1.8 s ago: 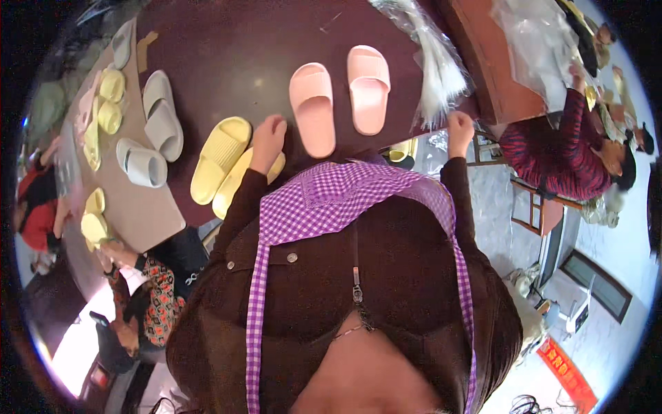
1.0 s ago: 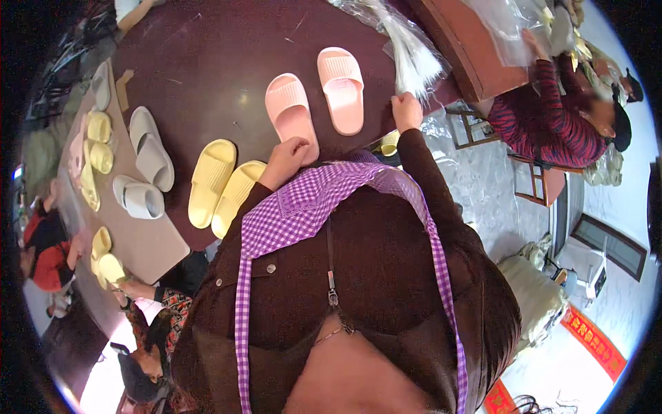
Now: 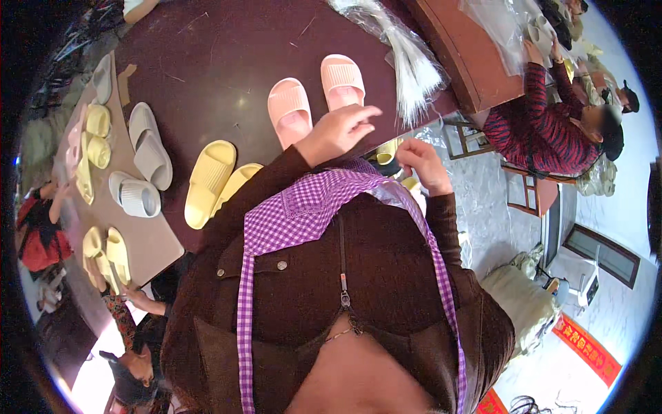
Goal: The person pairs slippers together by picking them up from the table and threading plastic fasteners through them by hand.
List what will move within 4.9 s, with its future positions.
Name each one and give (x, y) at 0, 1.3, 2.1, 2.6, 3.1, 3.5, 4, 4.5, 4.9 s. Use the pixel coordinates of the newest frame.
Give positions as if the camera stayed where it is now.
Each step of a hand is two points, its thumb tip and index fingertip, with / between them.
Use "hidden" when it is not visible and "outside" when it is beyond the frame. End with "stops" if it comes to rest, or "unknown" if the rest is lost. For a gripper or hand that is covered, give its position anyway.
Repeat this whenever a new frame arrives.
pink slipper: (344, 91) (344, 91) (344, 91) (344, 91) (344, 91) (344, 94) (343, 96) (343, 99) (332, 99)
thin plastic fastener: (396, 147) (362, 133) (344, 161) (348, 154) hidden hidden hidden hidden hidden
left hand: (368, 125)/(374, 112) (350, 141)/(350, 138) (334, 181)/(327, 178) (331, 165)/(328, 162) (321, 134)/(320, 133) (314, 124)/(314, 121) (313, 124)/(313, 120) (307, 122)/(308, 112) (309, 123)/(309, 112)
right hand: (400, 154)/(401, 158) (374, 118)/(369, 117) (353, 148)/(353, 151) (356, 139)/(358, 143) (351, 106)/(352, 111) (345, 96)/(343, 98) (361, 58)/(366, 65) (347, 62)/(353, 62) (312, 58)/(312, 57)

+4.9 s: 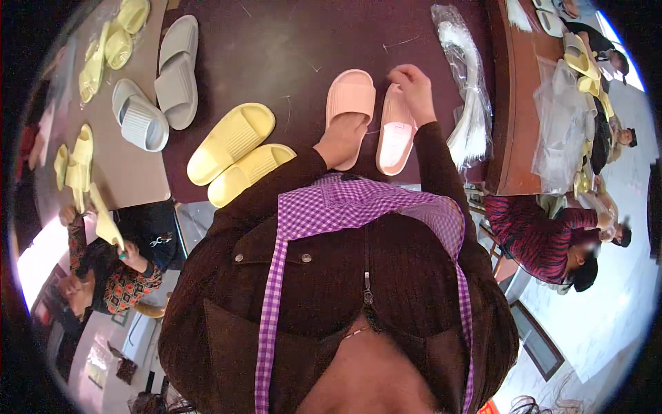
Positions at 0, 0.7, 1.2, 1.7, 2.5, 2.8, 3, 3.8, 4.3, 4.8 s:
pink slipper: (349, 115) (348, 118) (349, 118) (349, 116) (347, 128) (347, 130) (349, 133) (353, 142) stops
pink slipper: (397, 127) (393, 135) (393, 135) (393, 135) (388, 134) (383, 138) (386, 142) (389, 156) stops
thin plastic fastener: hidden (375, 81) (370, 80) (357, 75) (376, 94) (380, 95) (381, 99) (381, 126) stops
left hand: (360, 133)/(365, 123) (354, 157)/(356, 153) (360, 132)/(364, 124) (358, 132)/(364, 124) (371, 96)/(374, 90) (367, 97)/(370, 95) (371, 101)/(375, 100) (376, 120)/(388, 119) (376, 121)/(391, 121) (376, 123)/(390, 125)
right hand: (397, 74)/(396, 72) (378, 81)/(377, 81) (379, 82)/(377, 82) (365, 78)/(365, 77) (382, 87)/(380, 85) (391, 99)/(389, 97) (389, 108)/(386, 105) (388, 129)/(386, 124) (385, 132)/(384, 128) (384, 132)/(384, 130)

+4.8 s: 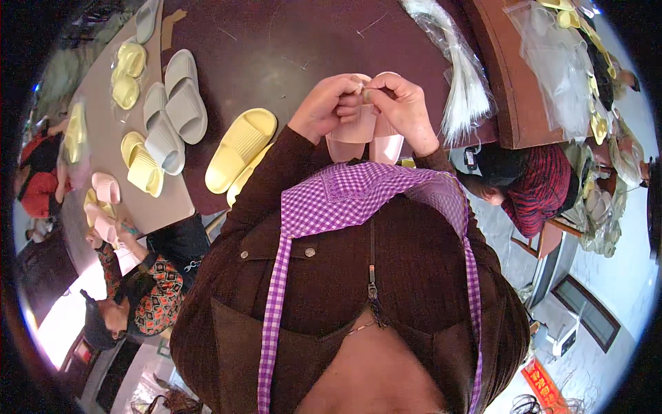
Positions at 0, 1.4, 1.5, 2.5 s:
pink slipper: (386, 124) (388, 126) (388, 126) (387, 110)
left hand: (357, 86)/(371, 86) (359, 93)/(360, 97) (359, 93)/(361, 97) (221, 109)/(217, 108)
right hand: (369, 95)/(368, 92) (369, 96)/(370, 95) (369, 96)/(370, 95) (378, 132)/(383, 132)

